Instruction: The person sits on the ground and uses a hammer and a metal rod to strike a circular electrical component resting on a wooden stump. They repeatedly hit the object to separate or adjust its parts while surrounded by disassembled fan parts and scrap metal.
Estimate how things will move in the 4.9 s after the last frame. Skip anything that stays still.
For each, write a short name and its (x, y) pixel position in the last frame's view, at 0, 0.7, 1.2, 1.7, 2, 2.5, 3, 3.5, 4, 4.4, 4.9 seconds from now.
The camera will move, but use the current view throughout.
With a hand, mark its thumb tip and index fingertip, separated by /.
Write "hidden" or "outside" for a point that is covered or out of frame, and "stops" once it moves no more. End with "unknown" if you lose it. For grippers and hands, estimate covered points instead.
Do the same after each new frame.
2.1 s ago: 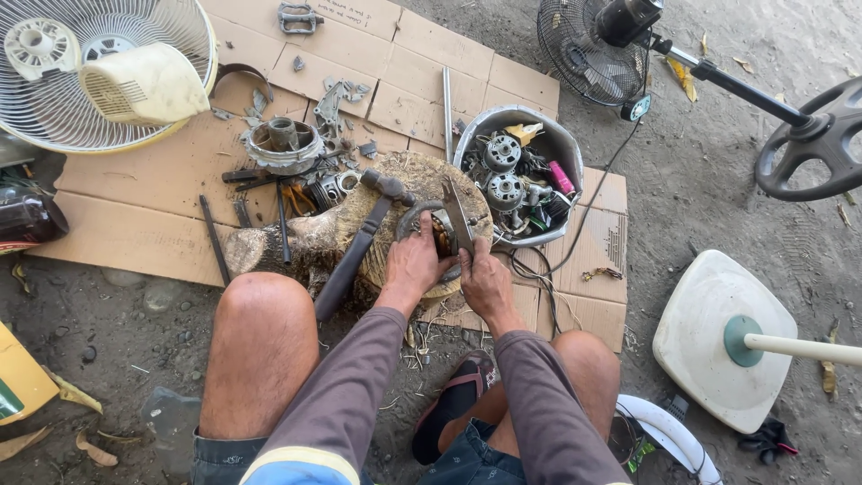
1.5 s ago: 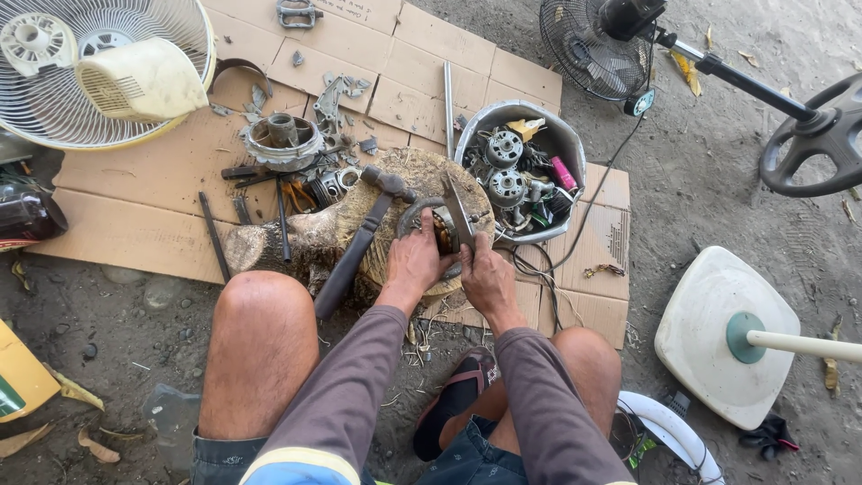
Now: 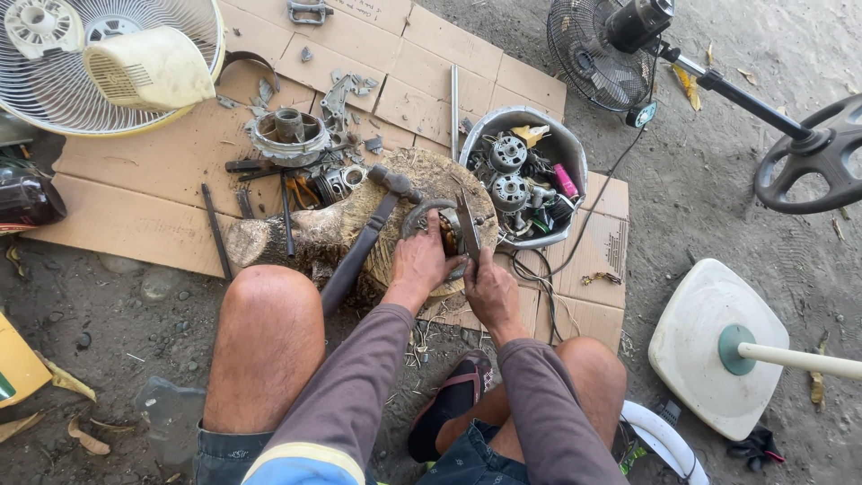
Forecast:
ball-peen hammer with dark handle: (369, 233) (369, 233) (359, 221) (472, 221) (431, 242) (437, 240) (431, 249) (425, 247) (380, 243) (428, 259) (499, 233)
flat metal knife blade: (467, 229) (462, 223) (456, 224) (452, 234) (454, 240) (457, 233) (454, 236) (456, 242) (450, 226) (454, 233) (452, 235)
left hand: (465, 260)/(429, 212) (449, 240)/(427, 216) (371, 230)/(352, 218) (463, 246)/(440, 250) (426, 265)/(415, 269) (433, 254)/(427, 257) (429, 267)/(415, 261) (421, 273)/(412, 264) (386, 252)/(387, 253) (426, 276)/(417, 274) (515, 257)/(514, 252)

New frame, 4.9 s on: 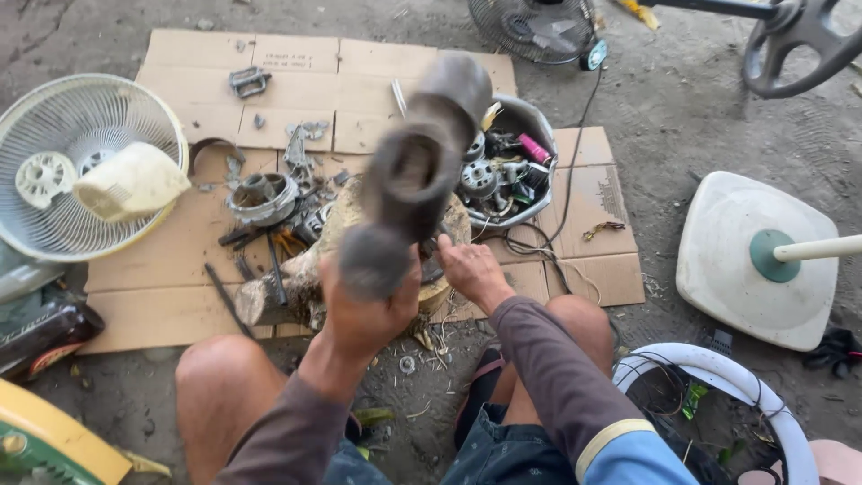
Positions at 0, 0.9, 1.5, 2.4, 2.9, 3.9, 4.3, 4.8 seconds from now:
ball-peen hammer with dark handle: (391, 222) (396, 253) (384, 270) (393, 250) (389, 255) (346, 262) stops
left hand: (418, 237)/(421, 232) (403, 262)/(405, 273) (396, 286)/(388, 292) (400, 262)/(399, 269) (399, 265)/(390, 263) (399, 261)/(390, 251) (390, 256)/(399, 249) (387, 257)/(394, 254)

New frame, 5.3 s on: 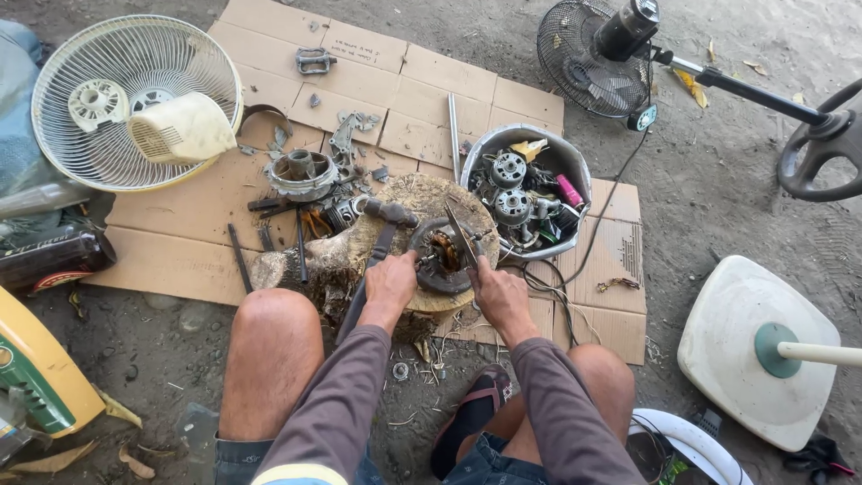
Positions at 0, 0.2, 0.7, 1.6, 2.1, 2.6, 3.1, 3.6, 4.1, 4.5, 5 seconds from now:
left hand: (412, 267)/(416, 269) (419, 271)/(414, 258) (465, 274)/(436, 230) (461, 277)/(439, 227) (465, 273)/(441, 227) (463, 274)/(436, 227) (462, 272)/(437, 227) (462, 274)/(437, 228) (463, 272)/(436, 226) (463, 271)/(436, 226) (455, 272)/(435, 227)
right hand: (471, 276)/(480, 274) (470, 276)/(480, 275) (467, 276)/(477, 274) (468, 273)/(481, 271) (468, 273)/(481, 273) (477, 264)/(470, 280) (485, 262)/(478, 284) (480, 273)/(486, 264) (474, 277)/(481, 273) stops

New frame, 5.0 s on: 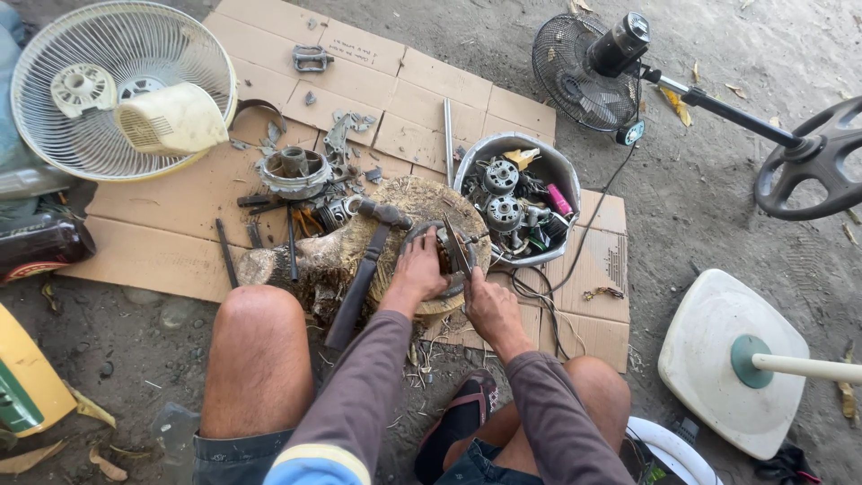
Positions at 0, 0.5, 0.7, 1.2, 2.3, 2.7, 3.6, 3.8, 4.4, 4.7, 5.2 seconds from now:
ball-peen hammer with dark handle: (365, 265) (363, 255) (385, 246) (418, 261) (401, 327) (405, 261) (436, 257) (365, 334) (408, 271) (415, 279) (422, 265)
left hand: (446, 275)/(429, 229) (372, 263)/(352, 249) (400, 243)/(384, 251) (420, 278)/(409, 285) (513, 293)/(500, 258) (421, 268)/(410, 270) (452, 271)/(444, 271) (486, 294)/(460, 276) (415, 281)/(411, 285) (418, 292)/(409, 298) (447, 280)/(437, 260)

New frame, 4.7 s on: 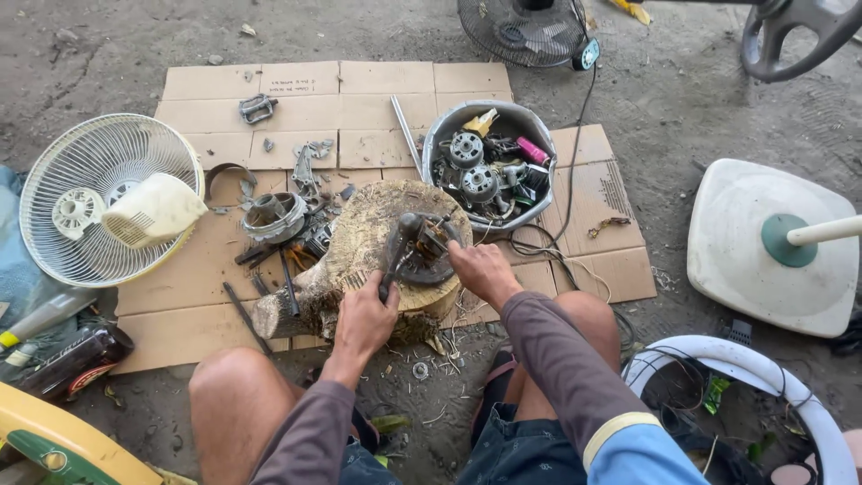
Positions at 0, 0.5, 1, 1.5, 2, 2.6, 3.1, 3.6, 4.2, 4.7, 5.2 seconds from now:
ball-peen hammer with dark handle: (389, 275) (374, 263) (366, 276) (365, 281) (370, 279) (370, 279) (370, 279) (372, 282) (373, 261) (404, 265) (388, 265)
flat metal knife blade: (436, 237) (438, 238) (433, 239) (442, 219) (436, 221) (429, 224) (430, 225) (427, 226) (428, 228) stops
left hand: (396, 285)/(392, 294) (399, 268)/(386, 254) (378, 284)/(379, 292) (376, 294)/(360, 288) (409, 278)/(402, 265) (398, 281)/(406, 267) (398, 275)/(406, 267) (384, 286)/(360, 279) (390, 257)/(387, 263) (414, 265)/(410, 273) (408, 273)/(399, 282)
right hand: (462, 258)/(460, 259) (465, 259)/(464, 261) (458, 264)/(459, 263) (458, 247)/(465, 247) (451, 247)/(461, 248) (449, 245)/(458, 247) (448, 247)/(459, 248) (446, 250)/(458, 251) (455, 247)/(456, 250) (459, 251)/(456, 252) (460, 254)/(459, 255)

